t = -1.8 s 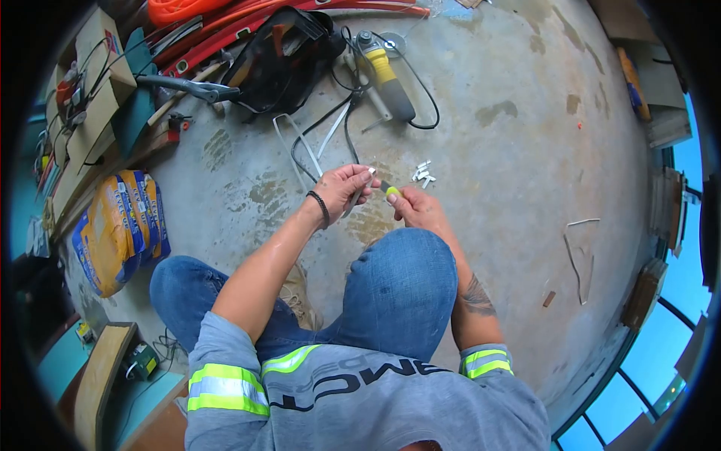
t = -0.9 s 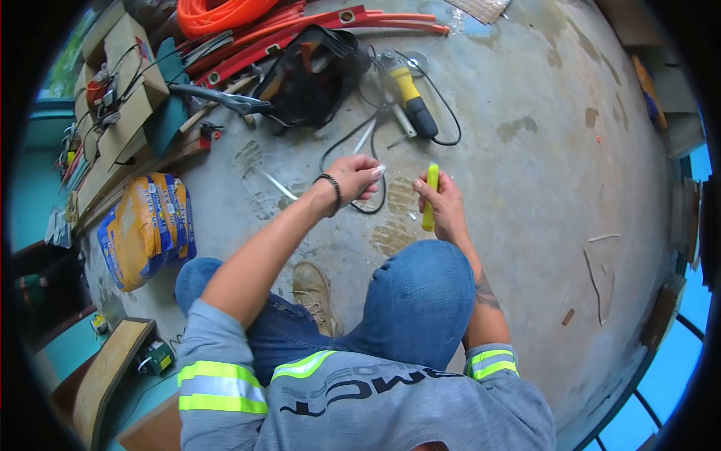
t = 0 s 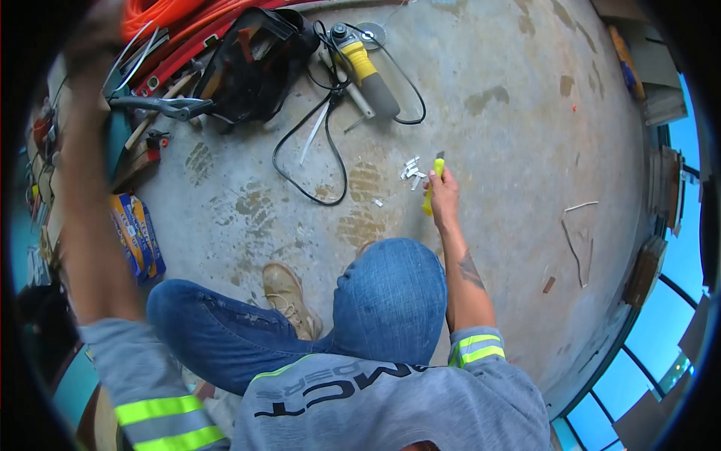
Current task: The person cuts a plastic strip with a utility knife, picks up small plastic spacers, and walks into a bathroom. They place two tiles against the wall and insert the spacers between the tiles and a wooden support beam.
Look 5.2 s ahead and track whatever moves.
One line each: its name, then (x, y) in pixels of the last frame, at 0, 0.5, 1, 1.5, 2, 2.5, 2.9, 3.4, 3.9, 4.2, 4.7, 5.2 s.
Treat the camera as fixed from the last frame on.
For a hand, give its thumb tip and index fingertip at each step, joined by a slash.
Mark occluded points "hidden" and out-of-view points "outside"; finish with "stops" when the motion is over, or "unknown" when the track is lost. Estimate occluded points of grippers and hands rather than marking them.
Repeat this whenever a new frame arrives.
yellow-green utility knife: (434, 185) (309, 145) (263, 52) (295, 9) (279, 29) (293, 23) (312, 6) (304, 40) outside outside (267, 38) (267, 38)
long white plastic strip: (128, 59) (146, 50) stops
bunch of small white plastic spacers: (412, 171) (412, 171) (409, 180) (413, 181) (417, 187) (424, 190) (411, 194) (410, 199) (410, 203) (412, 206) (397, 175) (358, 195)
right hand: (428, 172)/(431, 171) (420, 174)/(414, 153) (419, 183)/(415, 175) (422, 181)/(418, 178) (421, 191)/(424, 188) (424, 195)/(429, 194) (408, 193)/(412, 194) (407, 199)/(412, 198) (407, 203)/(411, 203) (412, 205)/(416, 205) (397, 175)/(401, 171) (422, 188)/(426, 181)

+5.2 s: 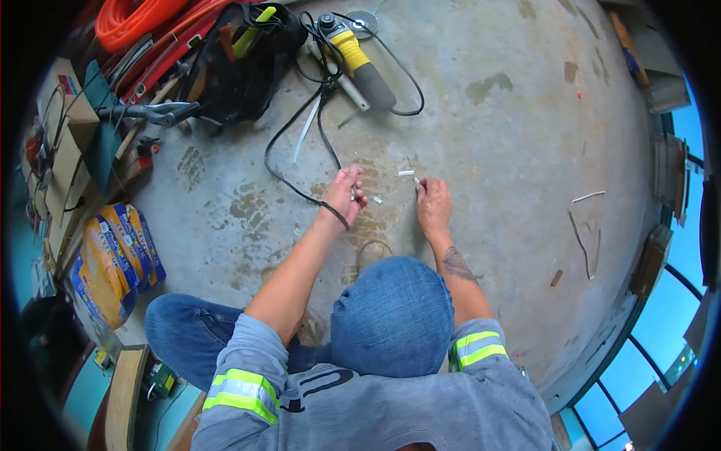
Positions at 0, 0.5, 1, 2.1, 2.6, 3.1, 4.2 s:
bunch of small white plastic spacers: (355, 194) (353, 200) (351, 194) hidden hidden hidden (92, 431)
left hand: (351, 163)/(358, 170) (343, 177)/(355, 180) (340, 171)/(351, 174) outside unknown
right hand: (424, 183)/(427, 176) (409, 173)/(412, 169) (382, 185)/(384, 180) unknown

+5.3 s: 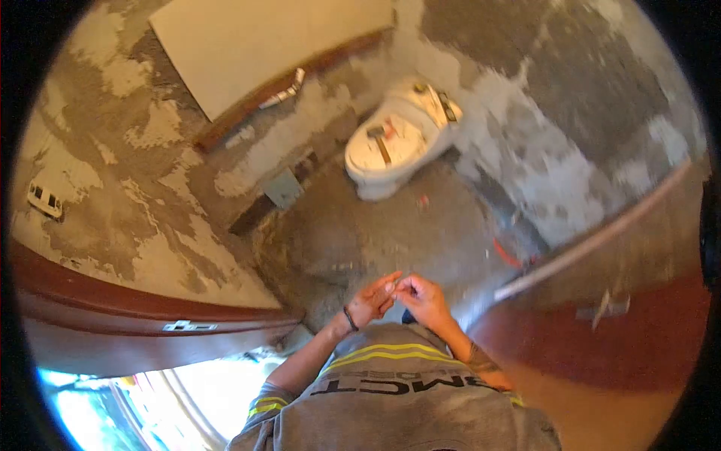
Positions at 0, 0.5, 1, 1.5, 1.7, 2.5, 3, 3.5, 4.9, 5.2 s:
bunch of small white plastic spacers: (389, 292) (426, 199) (436, 158) (472, 159) (481, 153) (484, 160) (485, 163) (477, 152) (470, 151) (467, 150)
small white plastic spacer: hidden hidden (448, 153) (483, 153) (485, 147) (491, 152) (494, 154) (486, 140) (474, 139) (478, 133)
left hand: (389, 283)/(400, 273) (425, 183)/(427, 184) (447, 154)/(446, 158) (479, 150)/(480, 156) (483, 148)/(482, 154) (489, 153)/(489, 159) (488, 159)/(489, 163) (480, 145)/(477, 144) (473, 140)/(465, 137) (471, 139)/(467, 140)
right hand: (394, 291)/(398, 288) (434, 189)/(434, 187) (454, 153)/(454, 152) (488, 153)/(485, 149) (492, 146)/(487, 142) (497, 149)/(494, 144) (503, 148)/(499, 145) (494, 135)/(493, 130) (479, 136)/(474, 138) (486, 128)/(485, 120)

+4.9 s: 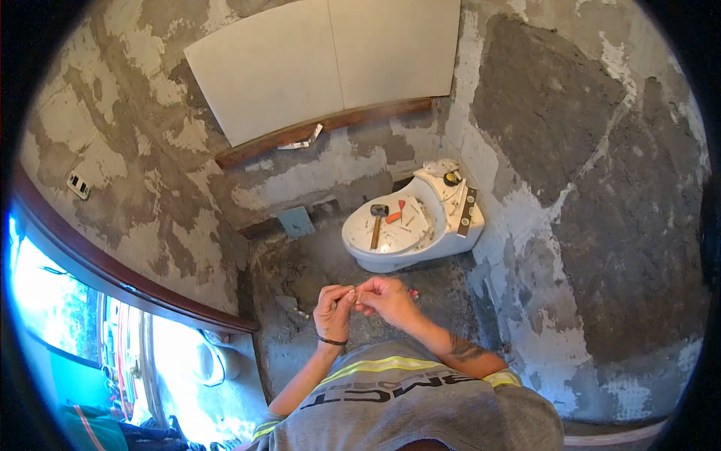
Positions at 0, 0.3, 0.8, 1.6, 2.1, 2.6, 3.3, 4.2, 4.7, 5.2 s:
bunch of small white plastic spacers: (337, 302) (339, 299) (340, 300) (344, 301) (340, 296) (324, 322) (249, 267) (335, 159) hidden hidden
small white plastic spacer: (355, 291) (358, 288) (362, 295) (363, 285) (359, 285) (345, 318) (259, 263) (363, 162) (373, 129) (331, 82)
left hand: (351, 291)/(348, 284) (352, 289)/(352, 287) (360, 295)/(358, 294) (361, 291)/(361, 285) (354, 286)/(353, 283) (339, 318)/(342, 316) (253, 261)/(256, 259) (341, 151)/(345, 157) (268, 83)/(262, 82) (268, 53)/(263, 46)
right hand: (359, 291)/(357, 289) (367, 287)/(362, 279) (367, 296)/(363, 287) (366, 284)/(364, 279) (361, 282)/(363, 278) (346, 316)/(348, 303) (258, 263)/(257, 254) (364, 162)/(364, 159) (376, 127)/(378, 125) unknown

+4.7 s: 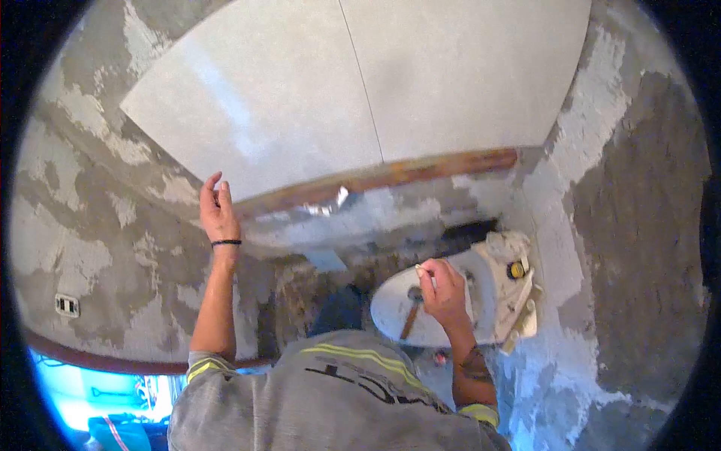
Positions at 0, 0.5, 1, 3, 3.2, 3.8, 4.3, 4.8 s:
bunch of small white plastic spacers: hidden hidden hidden hidden hidden (344, 257) (342, 272) (335, 277)
small white plastic spacer: (418, 268) (352, 156) (294, 68) hidden (366, 167) stops
left hand: (225, 180)/(219, 172) (238, 87)/(225, 78) (236, 71)/(227, 59) unknown

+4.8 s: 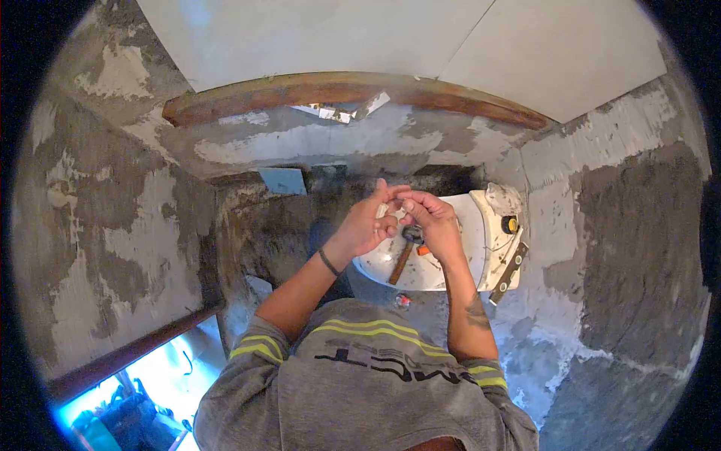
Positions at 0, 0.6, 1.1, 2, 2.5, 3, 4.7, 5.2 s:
bunch of small white plastic spacers: (384, 212) (393, 225) hidden hidden hidden hidden hidden hidden
small white plastic spacer: (400, 212) (399, 217) (430, 225) (445, 220) (455, 209) (450, 210) outside hidden
left hand: (380, 181)/(408, 189) (389, 195)/(410, 196) (425, 228)/(430, 226) (444, 221)/(444, 218) (452, 211)/(448, 207) (443, 205)/(447, 202) unknown
right hand: (407, 202)/(401, 195) (409, 220)/(405, 212) (432, 223)/(434, 224) (453, 219)/(453, 210) (464, 207)/(462, 204) (459, 203)/(455, 201) outside unknown

